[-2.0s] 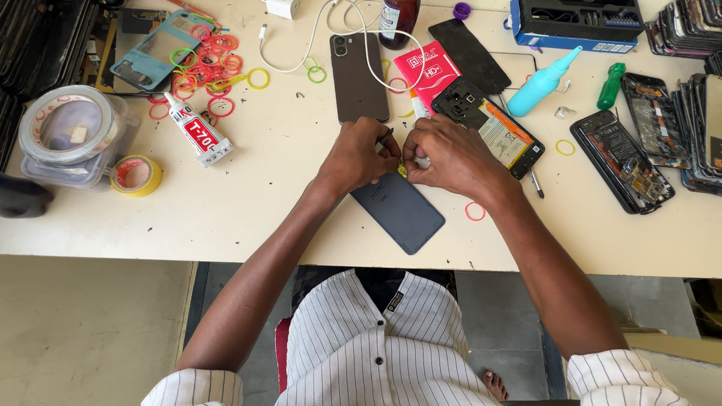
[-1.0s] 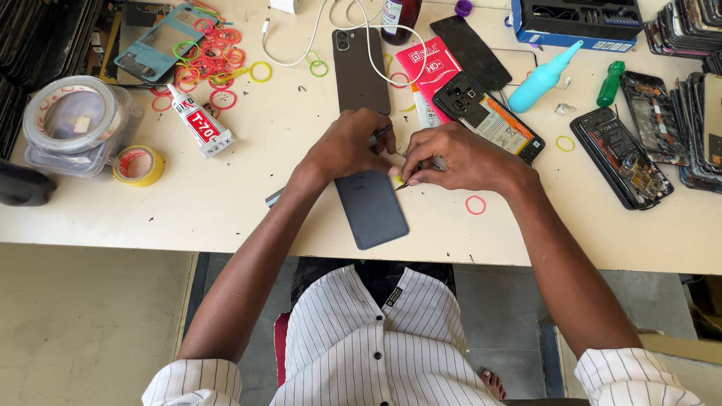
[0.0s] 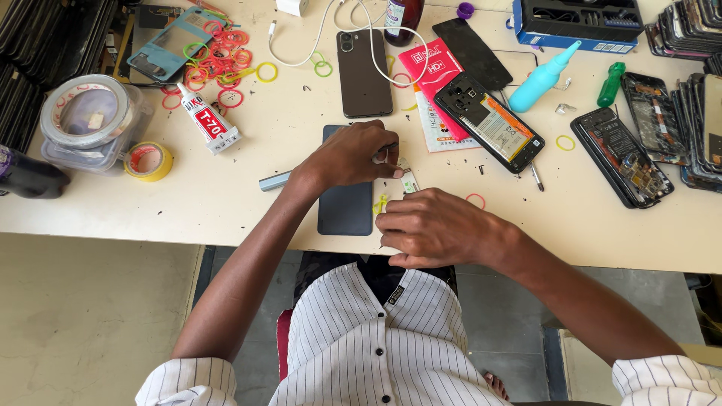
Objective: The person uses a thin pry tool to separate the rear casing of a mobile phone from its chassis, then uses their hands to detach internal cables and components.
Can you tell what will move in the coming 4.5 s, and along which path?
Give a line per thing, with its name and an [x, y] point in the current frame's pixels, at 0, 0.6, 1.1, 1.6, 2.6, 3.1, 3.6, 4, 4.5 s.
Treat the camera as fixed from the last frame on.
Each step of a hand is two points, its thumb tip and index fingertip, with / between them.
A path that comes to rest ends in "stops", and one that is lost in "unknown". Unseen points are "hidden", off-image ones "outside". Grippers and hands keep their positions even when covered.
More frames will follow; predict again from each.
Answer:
grey pen-shaped electric screwdriver: [302, 173] [347, 199] [356, 193] stops
left hand: [400, 179]/[384, 164] [402, 147]/[407, 150] [407, 144]/[407, 142] [401, 135]/[404, 141] [403, 135]/[403, 142] [404, 133]/[400, 147] [404, 135]/[406, 150] [405, 131]/[403, 148] [407, 139]/[402, 150]
right hand: [396, 260]/[404, 243] [412, 151]/[414, 142] [426, 132]/[428, 122] [418, 143]/[420, 134] [418, 141]/[420, 139] [420, 147]/[419, 146] [417, 146]/[421, 151] [416, 144]/[420, 149] [419, 139]/[425, 148]

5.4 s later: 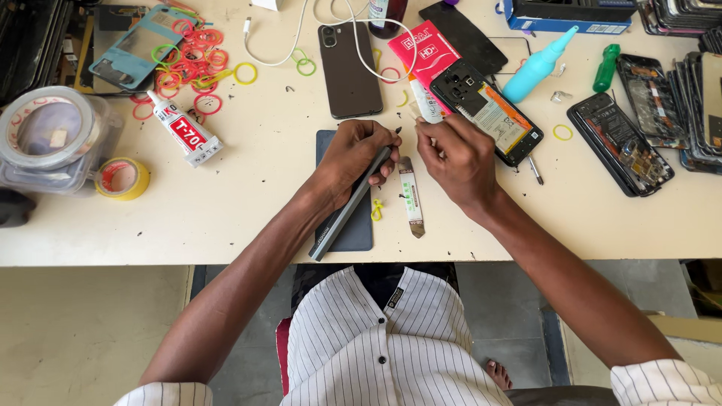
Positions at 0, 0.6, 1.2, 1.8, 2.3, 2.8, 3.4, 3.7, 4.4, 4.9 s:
left hand: [393, 132]/[395, 148] [403, 145]/[401, 150] [395, 131]/[393, 145] [395, 133]/[397, 148] [399, 138]/[395, 153] [397, 139]/[394, 150] [402, 137]/[393, 144] [401, 131]/[395, 140] [387, 120]/[390, 139] [373, 103]/[383, 136]
right hand: [421, 128]/[422, 128] [414, 138]/[419, 144] [422, 128]/[425, 128] [418, 134]/[425, 144] [409, 137]/[416, 146] [422, 124]/[424, 125] [417, 131]/[412, 124] [415, 132]/[411, 127] stops

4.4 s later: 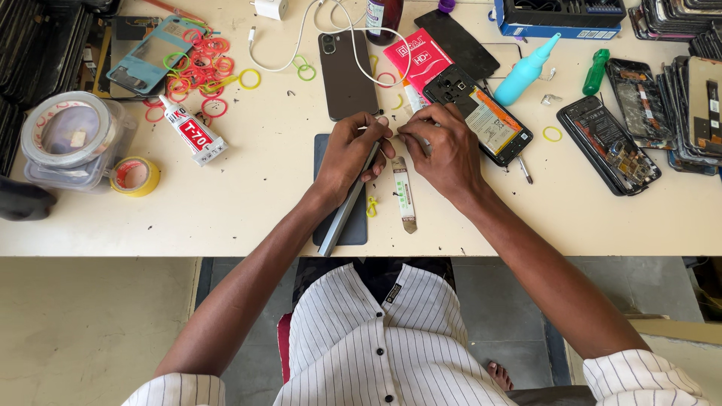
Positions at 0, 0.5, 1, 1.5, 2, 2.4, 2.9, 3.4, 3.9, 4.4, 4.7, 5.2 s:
grey pen-shaped electric screwdriver: [350, 198] [346, 197] [363, 182] [392, 178] [400, 180] [408, 189] [414, 192] stops
opened black phone with orange-edged battery: [478, 115] [478, 115] [478, 115] [485, 108] [477, 117] [460, 111] [454, 122] [447, 125] [446, 125] [437, 108] [431, 108] [399, 129]
left hand: [384, 120]/[387, 138] [370, 105]/[380, 136] [352, 77]/[386, 91] [369, 90]/[397, 105] [408, 136]/[391, 71] [428, 152]/[416, 105] [427, 162]/[398, 88] [425, 148]/[393, 77] [415, 139]/[393, 81] [395, 115]/[398, 105] [340, 70]/[380, 99] [372, 76]/[420, 98]
right hand: [407, 137]/[404, 131] [407, 136]/[404, 129] [415, 121]/[422, 111] [445, 98]/[455, 82] [445, 131]/[477, 71] [431, 125]/[463, 62] [427, 138]/[453, 77] [424, 143]/[443, 83] [421, 146]/[442, 83] [414, 144]/[419, 60] [429, 151]/[415, 69] [415, 156]/[386, 95]

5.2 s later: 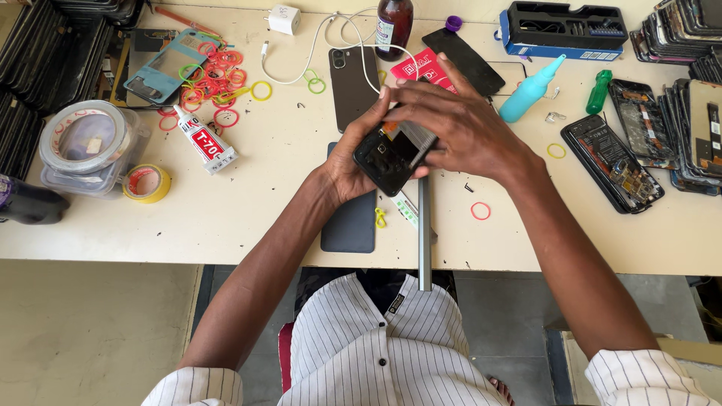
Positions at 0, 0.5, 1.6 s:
grey pen-shaped electric screwdriver: [424, 227] [419, 223] [460, 131]
opened black phone with orange-edged battery: [402, 140] [363, 104] [381, 170]
left hand: [376, 89]/[422, 110] [326, 78]/[379, 73] [388, 117]/[391, 107]
right hand: [417, 166]/[389, 107] [410, 208]/[424, 184] [461, 110]/[435, 85]

